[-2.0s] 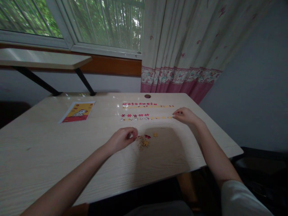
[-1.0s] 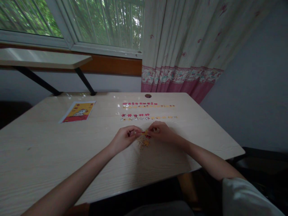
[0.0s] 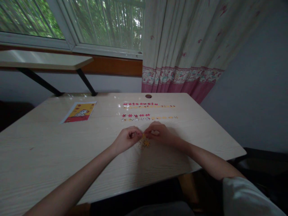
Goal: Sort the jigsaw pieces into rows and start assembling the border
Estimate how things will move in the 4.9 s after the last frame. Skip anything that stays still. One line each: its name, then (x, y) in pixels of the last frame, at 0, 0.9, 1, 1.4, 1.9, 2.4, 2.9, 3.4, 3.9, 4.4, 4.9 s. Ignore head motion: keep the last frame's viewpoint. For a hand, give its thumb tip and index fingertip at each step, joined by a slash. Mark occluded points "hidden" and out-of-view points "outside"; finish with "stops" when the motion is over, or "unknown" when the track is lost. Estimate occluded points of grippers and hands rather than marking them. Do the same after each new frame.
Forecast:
yellow jigsaw piece: (144, 134) (157, 117) (166, 112) (181, 116) stops
yellow jigsaw piece: hidden (139, 135) (139, 134) (138, 135) (136, 134) (138, 133) (140, 132) (143, 130) (143, 131) (151, 122) (151, 122)
left hand: (142, 135)/(142, 138) (135, 136)/(139, 134) (135, 136)/(138, 136) (136, 136)/(138, 134) (136, 135)/(136, 134) (134, 132)/(133, 134) (141, 134)/(141, 137) (142, 132)/(140, 135) (141, 132)/(141, 135) (137, 134)/(138, 136) (137, 134)/(138, 136)
right hand: (146, 135)/(146, 135) (161, 116)/(160, 115) (169, 112)/(168, 112) (183, 117)/(183, 117) (182, 117)/(182, 117) (166, 117)/(165, 118) (146, 135)/(146, 133) (147, 135)/(145, 128) (146, 134)/(145, 129) (151, 126)/(151, 121) (152, 125)/(151, 120)

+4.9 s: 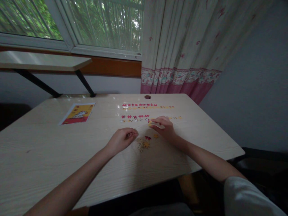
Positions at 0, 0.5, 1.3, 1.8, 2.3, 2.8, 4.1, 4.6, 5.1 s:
yellow jigsaw piece: (150, 124) (164, 107) (177, 107) stops
yellow jigsaw piece: (156, 136) (156, 136) (156, 136) (155, 136) (154, 131) (143, 135) (149, 121) (151, 119) (138, 114)
right hand: (151, 126)/(151, 121) (165, 108)/(165, 105) (176, 108)/(177, 105) (156, 138)/(155, 134) (155, 134)/(150, 134) (145, 136)/(145, 135) (152, 123)/(151, 120) (153, 122)/(153, 118) (140, 116)/(140, 114)

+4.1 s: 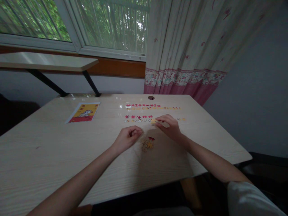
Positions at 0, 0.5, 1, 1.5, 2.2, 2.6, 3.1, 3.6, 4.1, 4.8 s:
yellow jigsaw piece: (153, 121) (155, 120) (142, 115) (123, 108) stops
yellow jigsaw piece: hidden hidden hidden hidden hidden hidden hidden (144, 133) (152, 119) (152, 120)
left hand: (142, 133)/(142, 135) (141, 134)/(141, 135) (139, 136)/(140, 138) (140, 137)/(140, 140) (140, 137)/(140, 140) (142, 138)/(142, 139) (142, 137)/(142, 138) (140, 135)/(142, 137) (139, 135)/(142, 134) (140, 140)/(143, 140)
right hand: (156, 124)/(155, 121) (157, 123)/(157, 119) (143, 116)/(143, 114) (125, 109)/(125, 107) (123, 108)/(124, 108) (138, 116)/(137, 117) (150, 136)/(147, 135) (147, 134)/(146, 135) (155, 121)/(154, 121) (155, 121)/(155, 121)

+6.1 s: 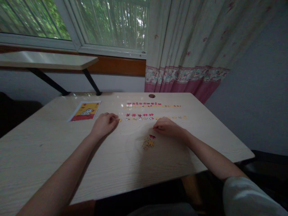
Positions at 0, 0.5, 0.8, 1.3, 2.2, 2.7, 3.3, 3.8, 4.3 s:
red jigsaw piece: (152, 137) (152, 136) (152, 136) (152, 132) (146, 127) (145, 125) (146, 124) (139, 119) (120, 113)
left hand: (118, 120)/(117, 119) (121, 120)/(121, 120) (120, 119)/(120, 117) (139, 131)/(142, 130) (144, 129)/(144, 130) (140, 127)/(140, 129) (141, 127)/(142, 125) (135, 122)/(136, 121) (117, 114)/(117, 113)
right hand: (155, 129)/(155, 131) (155, 139)/(149, 134) (157, 139)/(151, 137) (156, 137)/(152, 136) (147, 128)/(147, 127) (150, 126)/(149, 126) (151, 125)/(150, 126) (152, 126)/(152, 126) (151, 146)/(148, 142)

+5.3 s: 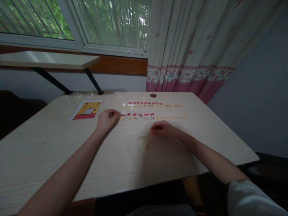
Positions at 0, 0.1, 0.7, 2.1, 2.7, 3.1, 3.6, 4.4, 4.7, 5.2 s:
yellow jigsaw piece: (152, 132) (151, 128) (147, 129) (146, 129) (154, 119) (154, 118) (188, 115) (191, 117) stops
left hand: (118, 114)/(119, 114) (125, 116)/(126, 116) (145, 132)/(146, 128) (147, 133)/(146, 134) (144, 132)/(145, 134) (146, 141)/(150, 139) (146, 141)/(148, 141) (146, 140)/(145, 140) (141, 137)/(143, 135) (141, 138)/(144, 137)
right hand: (151, 134)/(152, 133) (150, 129)/(151, 128) (149, 128)/(148, 127) (149, 129)/(148, 128) (158, 119)/(157, 119) (159, 118)/(158, 118) (190, 115)/(190, 116) (193, 117)/(192, 117) (192, 118)/(191, 117) (171, 121)/(169, 122)

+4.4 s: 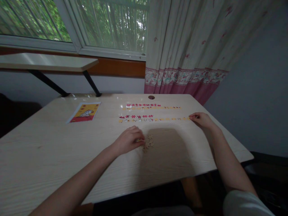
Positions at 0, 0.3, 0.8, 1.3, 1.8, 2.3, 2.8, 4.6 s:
yellow patterned jigsaw piece: (144, 141) (140, 139) (142, 140) (140, 139) (142, 138) (121, 128) (119, 125) hidden
left hand: (145, 142)/(144, 141) (140, 139)/(142, 137) (140, 140)/(142, 138) (139, 140)/(141, 138) (140, 138)/(141, 137) (121, 129)/(121, 129) (119, 126)/(119, 125) unknown
right hand: (191, 118)/(190, 118) (189, 119)/(189, 119) (169, 122)/(167, 123) (148, 139)/(145, 138) (144, 139)/(144, 138) (152, 133)/(150, 134) (154, 136)/(148, 137) (151, 130)/(151, 131)

